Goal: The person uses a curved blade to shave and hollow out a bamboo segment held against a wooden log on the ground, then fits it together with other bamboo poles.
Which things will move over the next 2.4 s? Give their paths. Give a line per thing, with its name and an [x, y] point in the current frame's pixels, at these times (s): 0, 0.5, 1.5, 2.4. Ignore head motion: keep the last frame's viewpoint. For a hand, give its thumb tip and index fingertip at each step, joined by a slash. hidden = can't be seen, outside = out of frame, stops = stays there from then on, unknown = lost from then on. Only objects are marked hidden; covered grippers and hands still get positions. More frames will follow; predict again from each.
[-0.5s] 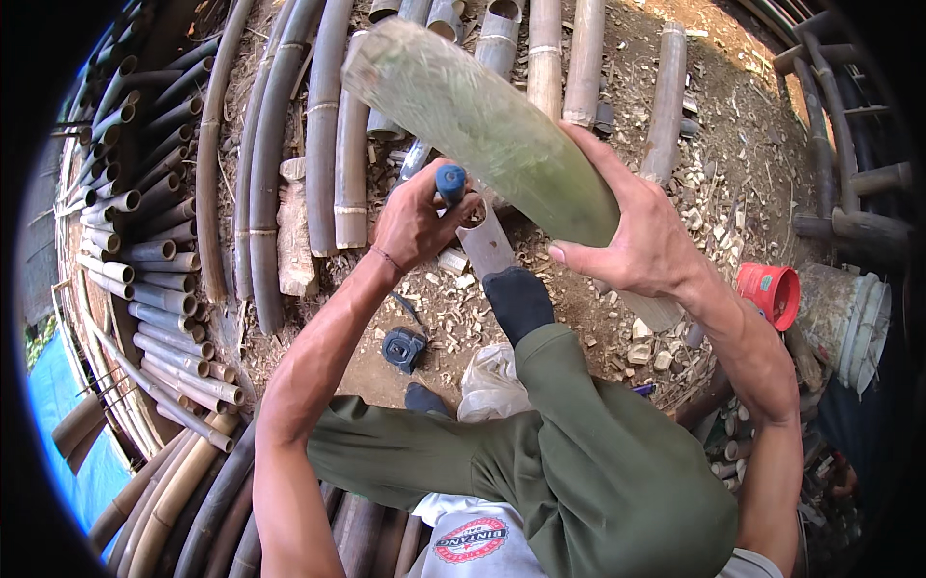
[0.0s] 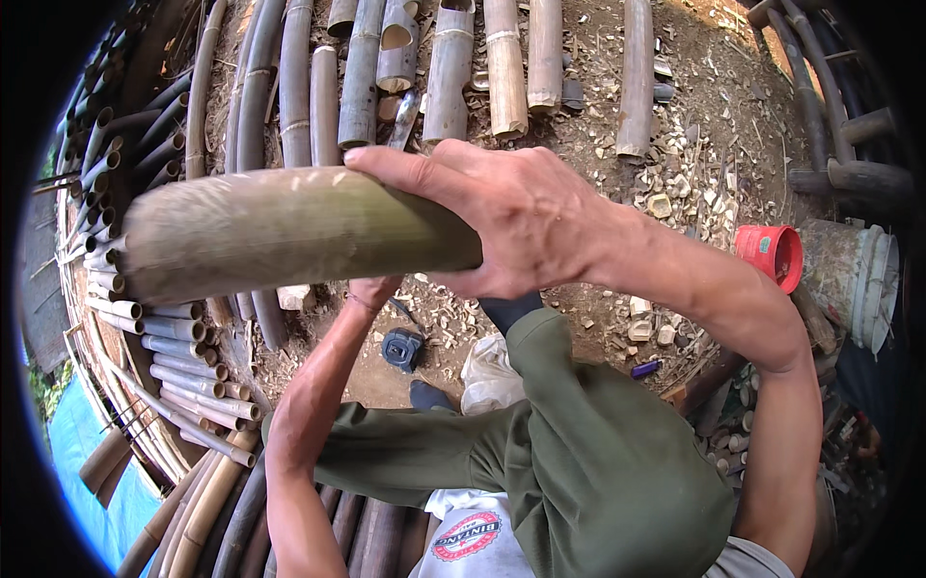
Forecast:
greenish wooden club mallet: [326, 224] [350, 213] [388, 199] [418, 85]
blue-handled curved chisel: [414, 199] [412, 198] hidden [362, 231]
left hand: [410, 230]/[399, 207] [440, 201]/[430, 183] [431, 216]/[433, 196] [366, 211]/[361, 213]

